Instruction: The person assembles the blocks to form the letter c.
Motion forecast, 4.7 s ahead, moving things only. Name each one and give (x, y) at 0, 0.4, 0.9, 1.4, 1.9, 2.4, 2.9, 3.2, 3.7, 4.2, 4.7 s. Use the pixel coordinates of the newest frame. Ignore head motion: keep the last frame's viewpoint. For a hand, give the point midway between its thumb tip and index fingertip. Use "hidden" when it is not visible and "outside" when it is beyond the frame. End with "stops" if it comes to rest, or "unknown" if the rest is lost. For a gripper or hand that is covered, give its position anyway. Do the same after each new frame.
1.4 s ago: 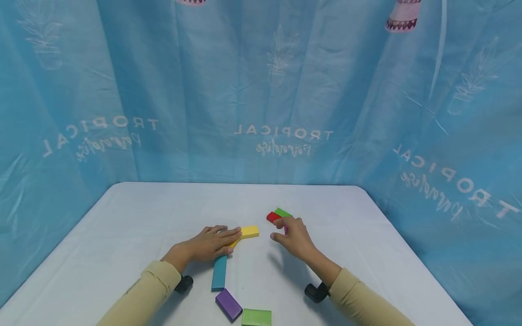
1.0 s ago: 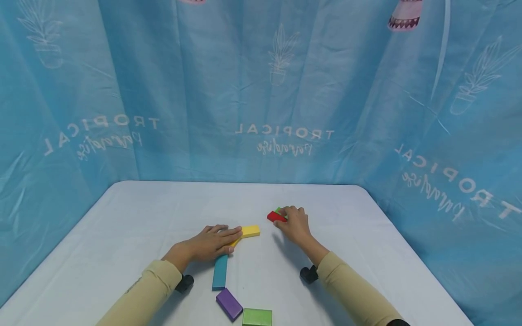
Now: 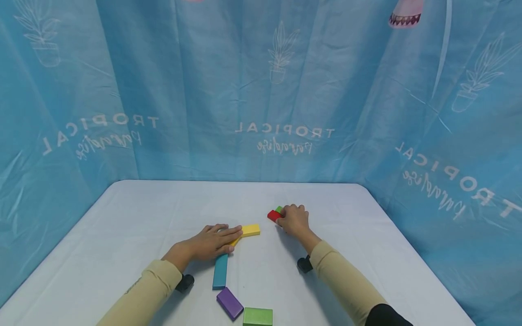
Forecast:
red rectangular block: (277, 217) (277, 218) (276, 216) (274, 219) (272, 227) stops
right hand: (274, 218) (276, 219) (276, 218) (273, 220) (270, 228) (269, 230) (269, 230) (268, 231) (269, 229) (273, 210) (282, 206)

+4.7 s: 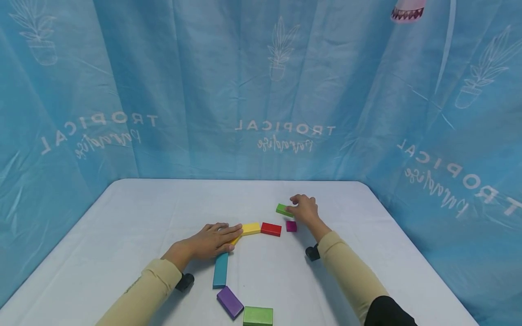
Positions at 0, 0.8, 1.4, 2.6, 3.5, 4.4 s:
green rectangular block: (285, 210) (285, 210) (287, 211) (288, 277) (289, 309) (288, 309)
right hand: (283, 204) (285, 210) (287, 211) (289, 273) (289, 300) (288, 302)

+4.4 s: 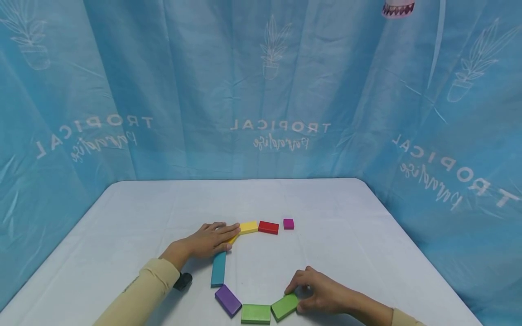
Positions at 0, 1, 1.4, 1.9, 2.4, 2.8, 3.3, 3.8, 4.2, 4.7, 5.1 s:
small magenta square block: (289, 224) (289, 224) (289, 224) (288, 224) (288, 223) (288, 224) (289, 224) (289, 226) (293, 242) (298, 277) (301, 288)
right hand: (285, 299) (280, 227) (280, 218) (281, 221) (282, 222) (283, 223) (283, 222) (283, 224) (288, 241) (291, 274) (293, 285)

